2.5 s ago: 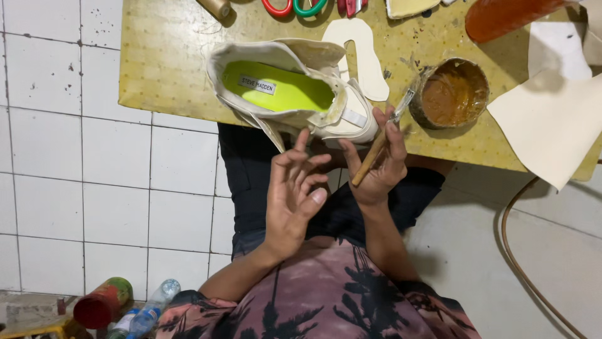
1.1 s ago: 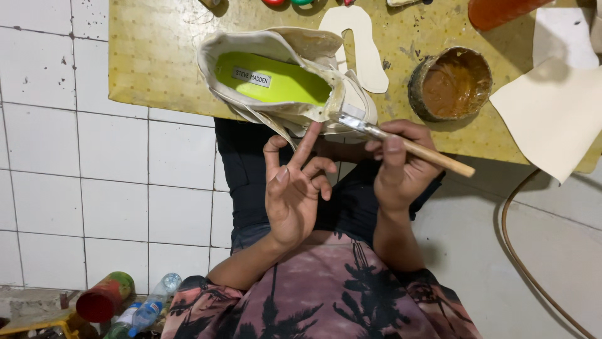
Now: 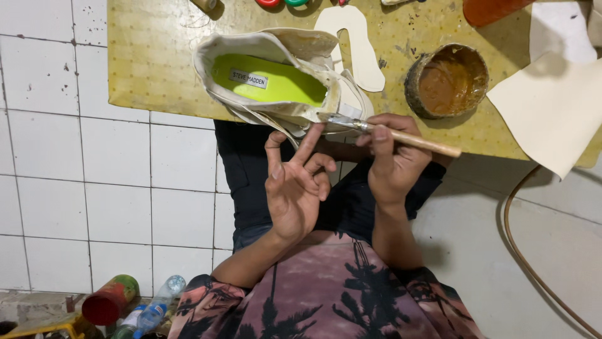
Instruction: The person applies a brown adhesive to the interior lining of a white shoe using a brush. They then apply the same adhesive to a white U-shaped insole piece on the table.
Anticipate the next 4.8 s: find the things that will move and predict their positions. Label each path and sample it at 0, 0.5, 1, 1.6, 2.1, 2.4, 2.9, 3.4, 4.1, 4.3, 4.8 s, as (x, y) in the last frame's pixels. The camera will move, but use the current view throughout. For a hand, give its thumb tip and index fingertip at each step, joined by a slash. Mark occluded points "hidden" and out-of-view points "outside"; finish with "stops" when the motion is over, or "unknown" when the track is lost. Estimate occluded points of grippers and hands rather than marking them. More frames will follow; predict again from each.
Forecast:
white shoe with lime-green insole: (280, 81) (280, 81) (280, 81) (287, 86) (290, 115) (286, 116) (317, 114) (324, 112) (333, 111) (345, 114) (393, 128)
wooden-handled glue brush: (388, 135) (394, 142) (506, 176) (490, 171) (500, 153) (502, 139) (488, 109) (532, 117) (511, 116) (520, 123) (492, 197)
left hand: (279, 172)/(284, 143) (279, 174)/(282, 144) (199, 148)/(178, 121) (267, 126)/(250, 86) (281, 144)/(259, 108) (275, 151)/(243, 139) (284, 158)/(265, 150) (294, 155)/(289, 143) (294, 162)/(290, 142) (306, 163)/(301, 143) (353, 179)/(340, 148)
right hand: (377, 128)/(370, 127) (374, 131)/(372, 132) (512, 175)/(492, 170) (495, 172)/(482, 166) (507, 159)/(501, 148) (507, 138)/(504, 138) (482, 101)/(484, 101) (542, 106)/(534, 117) (542, 111)/(511, 122) (550, 119)/(527, 129) (479, 203)/(489, 183)

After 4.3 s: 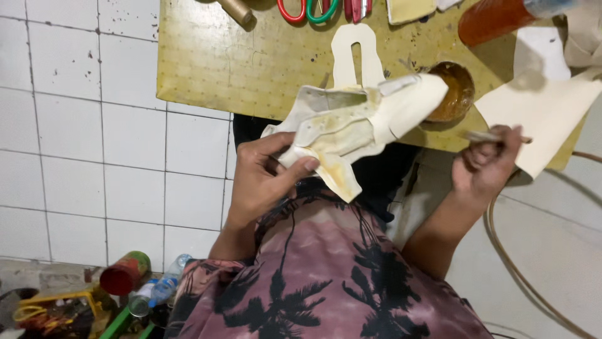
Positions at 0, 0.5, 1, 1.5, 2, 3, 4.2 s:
white shoe with lime-green insole: (350, 127) (385, 141) (385, 132) (389, 134) (388, 134) (389, 139) (388, 151)
wooden-handled glue brush: (494, 137) (455, 197) (445, 188) (446, 189) (462, 177) (468, 192) (464, 200)
left hand: (318, 164)/(314, 148) (353, 178)/(345, 154) (353, 176)/(346, 150) (359, 177)/(356, 151) (363, 181)/(356, 158) (356, 185)/(349, 149) (363, 194)/(359, 165)
right hand: (517, 136)/(498, 143) (445, 201)/(454, 187) (435, 191)/(439, 179) (424, 191)/(434, 179) (438, 180)/(447, 163) (438, 195)/(451, 178) (498, 156)/(531, 168)

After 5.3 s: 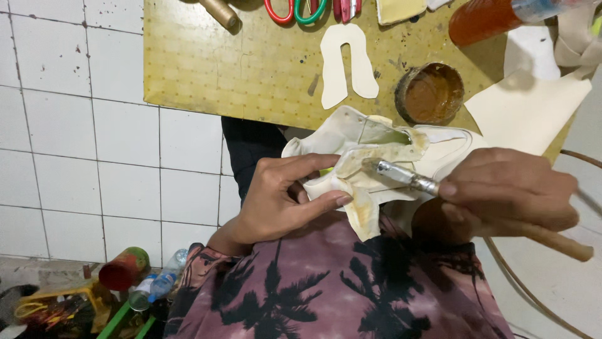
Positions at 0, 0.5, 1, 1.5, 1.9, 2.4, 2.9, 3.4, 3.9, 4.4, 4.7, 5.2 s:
white shoe with lime-green insole: (381, 158) (383, 156) (380, 153) (376, 152) (377, 150) (375, 149) (350, 108) (373, 124) (388, 141) (390, 144) (389, 145) (383, 145)
wooden-handled glue brush: (470, 202) (439, 212) (461, 195) (486, 200) (476, 201) (500, 186) (483, 110) (515, 135) (498, 211) (449, 212) (447, 215) (432, 213)
left hand: (347, 204)/(341, 170) (348, 200)/(341, 169) (343, 198)/(335, 167) (341, 196)/(331, 164) (341, 199)/(330, 167) (340, 195)/(330, 163) (307, 168)/(290, 140) (333, 178)/(320, 144) (353, 196)/(343, 155) (354, 201)/(342, 159) (355, 202)/(345, 161) (350, 201)/(340, 160)
right hand: (452, 191)/(492, 206) (488, 238)/(429, 208) (433, 198)/(444, 188) (453, 201)/(461, 191) (446, 203)/(450, 191) (495, 182)/(485, 186) (471, 109)/(468, 107) (524, 122)/(512, 138) (507, 224)/(507, 197) (441, 211)/(444, 201) (434, 213)/(440, 201) (418, 212)/(425, 201)

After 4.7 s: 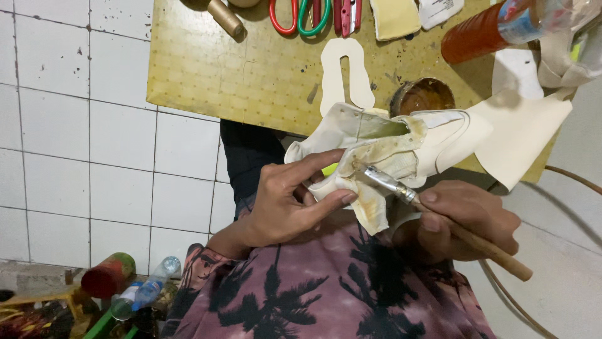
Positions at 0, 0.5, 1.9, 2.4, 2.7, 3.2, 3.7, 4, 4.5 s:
white shoe with lime-green insole: (386, 148) (380, 148) (375, 149) (373, 151) (375, 151) (373, 152) (378, 145) stops
wooden-handled glue brush: (439, 218) (425, 215) (434, 203) (431, 207) (419, 213) (439, 204) (427, 226) (410, 231) (408, 230)
left hand: (352, 203)/(343, 163) (347, 201)/(338, 161) (341, 201)/(332, 160) (338, 201)/(331, 159) (340, 202)/(332, 161) (338, 204)/(329, 162) (337, 205)/(322, 162) (339, 207)/(320, 165) (340, 210)/(320, 169)
right hand: (427, 215)/(433, 204) (412, 214)/(419, 204) (421, 201)/(425, 192) (409, 203)/(410, 196) (405, 214)/(407, 204) (415, 204)/(419, 195) (410, 229)/(421, 216) (392, 233)/(399, 218) (393, 223)/(400, 223)

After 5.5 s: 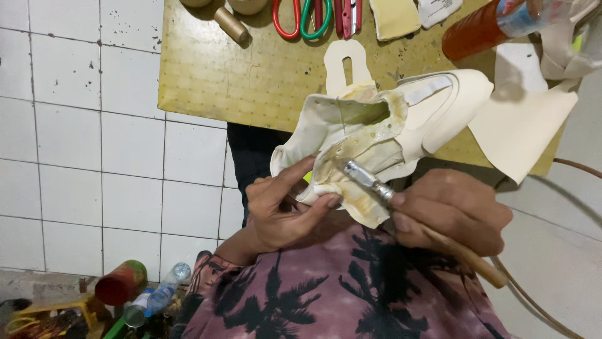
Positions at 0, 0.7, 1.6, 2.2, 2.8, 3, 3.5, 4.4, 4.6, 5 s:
white shoe with lime-green insole: (376, 130) (375, 127) (382, 134) (387, 139) (374, 124) (372, 126) (373, 126) (374, 129) (365, 125) (357, 118)
wooden-handled glue brush: (416, 218) (430, 202) (416, 218) (438, 225) (456, 199) (437, 215) (451, 208) (453, 226) (453, 219) (457, 216)
left hand: (338, 200)/(313, 163) (337, 200)/(311, 164) (339, 202)/(316, 166) (347, 206)/(328, 169) (342, 200)/(319, 174) (342, 201)/(321, 176) (342, 205)/(320, 180) stops
right hand: (395, 219)/(404, 208) (408, 210)/(418, 201) (396, 229)/(402, 216) (412, 224)/(416, 216) (439, 200)/(444, 199) (421, 213)/(430, 200) (439, 205)/(446, 202) (434, 223)/(437, 215) (436, 216)/(443, 205) (442, 211)/(445, 205)

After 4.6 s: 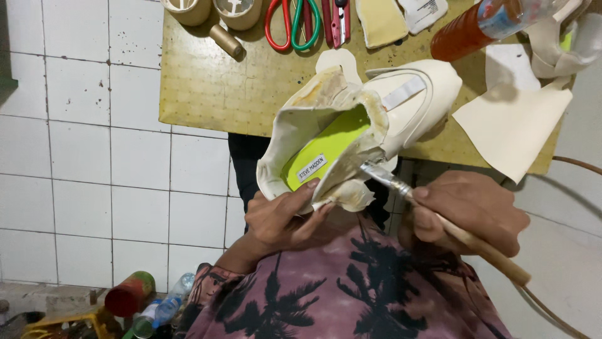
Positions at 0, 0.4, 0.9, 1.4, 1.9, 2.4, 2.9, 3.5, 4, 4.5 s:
white shoe with lime-green insole: (353, 130) (345, 124) (348, 124) (348, 124) (337, 120) (346, 132) (353, 134) (359, 148) (332, 143) (322, 142)
wooden-handled glue brush: (439, 218) (443, 215) (424, 201) (430, 217) (421, 210) (567, 164) (493, 133) (486, 134) (544, 148) (418, 206)
left hand: (329, 209)/(313, 188) (325, 202)/(311, 189) (326, 207)/(311, 193) (325, 205)/(308, 189) (317, 200)/(301, 185) (299, 205)/(306, 201) (311, 206)/(294, 152) (268, 157)/(330, 136) (263, 189)/(317, 143) (279, 165)/(322, 143)
right hand: (422, 215)/(430, 206) (427, 211)/(431, 205) (422, 201)/(419, 194) (417, 212)/(418, 208) (413, 204)/(408, 198) (553, 210)/(556, 181) (448, 146)/(476, 141) (439, 151)/(463, 143) (559, 223)/(557, 172) (421, 215)/(412, 196)

